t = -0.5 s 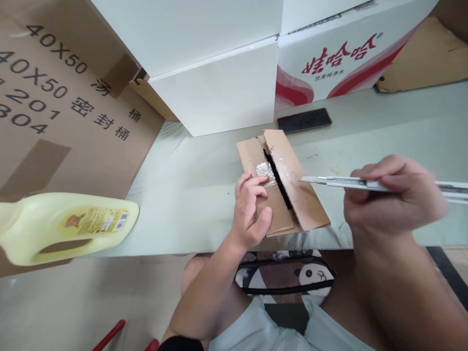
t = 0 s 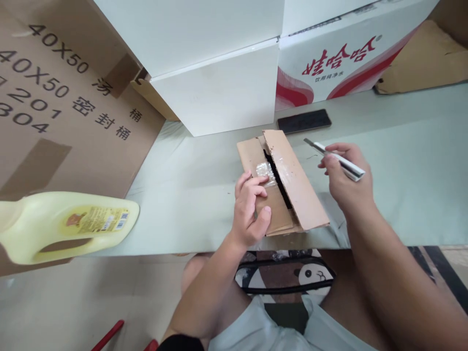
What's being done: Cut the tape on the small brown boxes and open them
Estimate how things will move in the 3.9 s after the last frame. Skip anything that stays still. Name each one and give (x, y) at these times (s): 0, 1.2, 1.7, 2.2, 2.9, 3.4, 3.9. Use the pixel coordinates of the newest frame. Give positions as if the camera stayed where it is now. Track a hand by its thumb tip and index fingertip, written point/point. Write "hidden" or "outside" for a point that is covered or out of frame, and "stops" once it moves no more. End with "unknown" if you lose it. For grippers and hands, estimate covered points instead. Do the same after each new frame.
white utility knife: (336, 160) (322, 162) (321, 148) stops
small brown cardboard box: (282, 183) (281, 183) (281, 183) (269, 183) (250, 162) (253, 162) (254, 162)
left hand: (270, 207)/(267, 200) (269, 207)/(267, 200) (269, 206)/(269, 200) (250, 204)/(264, 202) (207, 185)/(204, 166) (217, 179)/(219, 173) (208, 178)/(212, 170)
right hand: (325, 156)/(324, 152) (304, 180)/(314, 168) (304, 170)/(300, 159) (299, 171)/(295, 162) (298, 166)/(290, 163) (287, 185)/(290, 153) (286, 177)/(303, 144)

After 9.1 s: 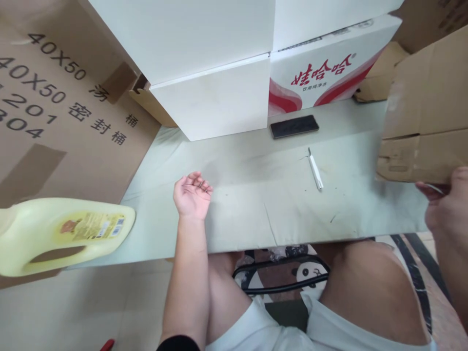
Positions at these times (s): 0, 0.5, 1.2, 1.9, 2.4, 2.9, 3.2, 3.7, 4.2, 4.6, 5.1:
white utility knife: (315, 171) (315, 171) (312, 168) (257, 182) (258, 185) (259, 185) (268, 167) (358, 116) (340, 118) (342, 120) (338, 127)
small brown cardboard box: (409, 96) (398, 75) (398, 75) (398, 75) (398, 75) (398, 75) (398, 75) (398, 75) (398, 75) (398, 75) hidden
small brown cardboard box: (152, 103) (152, 103) (152, 103) (152, 103) (152, 103) (160, 128) (152, 152) (254, 177) (259, 186) (257, 193) (261, 188)
left hand: (186, 175)/(196, 176) (187, 173)/(199, 173) (183, 175)/(196, 176) (191, 174)/(199, 180) (167, 149)/(155, 140) (130, 141)/(126, 140) (107, 170)/(81, 176) (180, 161)/(162, 173) (197, 180)/(177, 180) (197, 217)/(193, 185) (177, 209)/(204, 173)

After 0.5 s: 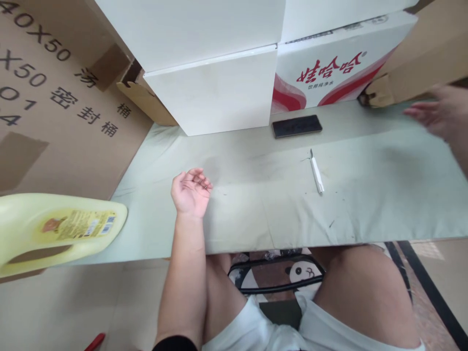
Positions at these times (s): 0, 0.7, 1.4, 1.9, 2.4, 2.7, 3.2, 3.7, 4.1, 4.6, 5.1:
white utility knife: (317, 174) (315, 171) (258, 183) (259, 186) (259, 186) (270, 168) (378, 121) (366, 124) (364, 126) (359, 133) (363, 136)
small brown cardboard box: (146, 99) (146, 99) (146, 99) (146, 99) (155, 120) (145, 147) (257, 180) (263, 190) (261, 198) (265, 192) (268, 194)
left hand: (184, 170)/(197, 171) (180, 173)/(193, 175) (187, 172)/(196, 178) (163, 143)/(150, 132) (121, 133)/(116, 131) (94, 165)/(61, 171) (177, 160)/(156, 172) (195, 182)/(173, 179) (195, 223)/(191, 185) (173, 214)/(203, 173) (182, 215)/(211, 188)

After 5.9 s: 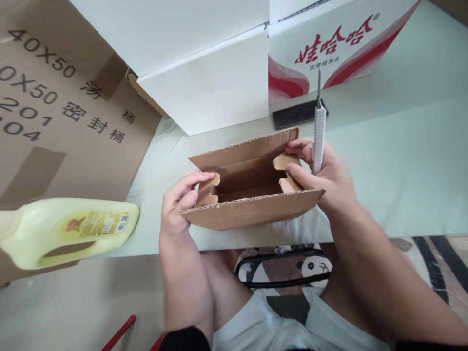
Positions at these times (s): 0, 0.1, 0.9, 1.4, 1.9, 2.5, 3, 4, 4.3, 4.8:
white utility knife: (320, 129) (317, 132) (340, 131) (328, 134) (314, 148) (337, 127) (337, 129) (307, 143) (303, 145) (332, 145)
small brown cardboard box: (252, 183) (250, 183) (248, 183) (251, 189) (256, 188) (221, 154) (261, 141) (269, 162) stops
left hand: (196, 191)/(207, 181) (189, 186)/(207, 181) (208, 192)/(182, 159) (211, 187)/(211, 186) (240, 219)/(232, 180) (182, 175)/(193, 168) (241, 170)/(251, 176) (238, 172)/(243, 169) (247, 194)/(250, 165) (256, 201)/(262, 175)
right hand: (285, 166)/(297, 160) (282, 173)/(293, 158) (296, 172)/(315, 169) (290, 175)/(310, 172) (292, 172)/(305, 178) (305, 155)/(315, 164) (298, 172)/(305, 166) (277, 168)/(288, 162) (275, 169)/(281, 161) unknown

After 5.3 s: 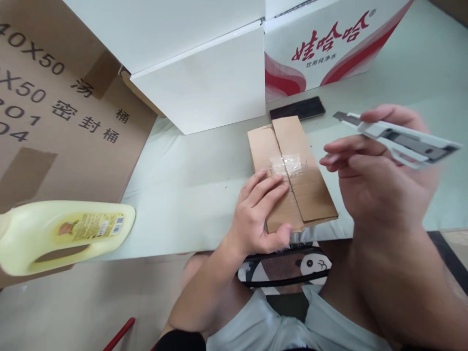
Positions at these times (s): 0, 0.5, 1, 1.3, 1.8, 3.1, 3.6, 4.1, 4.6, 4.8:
white utility knife: (395, 139) (341, 169) (339, 188) (350, 189) (337, 185) (336, 187) (335, 189) (332, 188) (331, 188) (334, 191)
left hand: (291, 229)/(292, 186) (299, 243)/(289, 187) stops
right hand: (355, 140)/(363, 126) (312, 163)/(305, 151) (303, 169)/(294, 163) (301, 169)/(301, 164) (300, 171)/(299, 167) (299, 174)/(298, 171) stops

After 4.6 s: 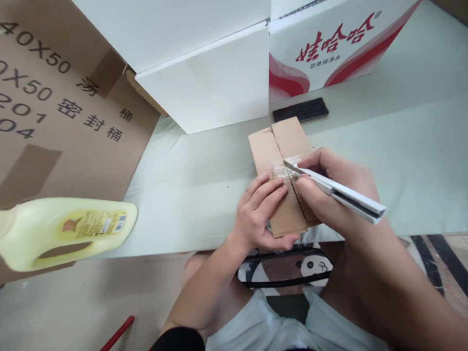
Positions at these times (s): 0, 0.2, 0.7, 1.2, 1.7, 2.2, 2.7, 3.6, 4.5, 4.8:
white utility knife: (335, 189) (338, 192) (338, 192) (335, 191) (336, 193) (340, 195) (334, 194) (338, 195) (353, 204) (371, 212)
right hand: (299, 178)/(300, 173) (302, 178)/(303, 175) (302, 179)/(302, 177) (299, 179)/(300, 175) (300, 179)/(304, 179) (301, 180)/(305, 180) (298, 180)/(303, 180) (301, 183)/(305, 182) (310, 189)/(317, 192) (322, 195)/(323, 197)

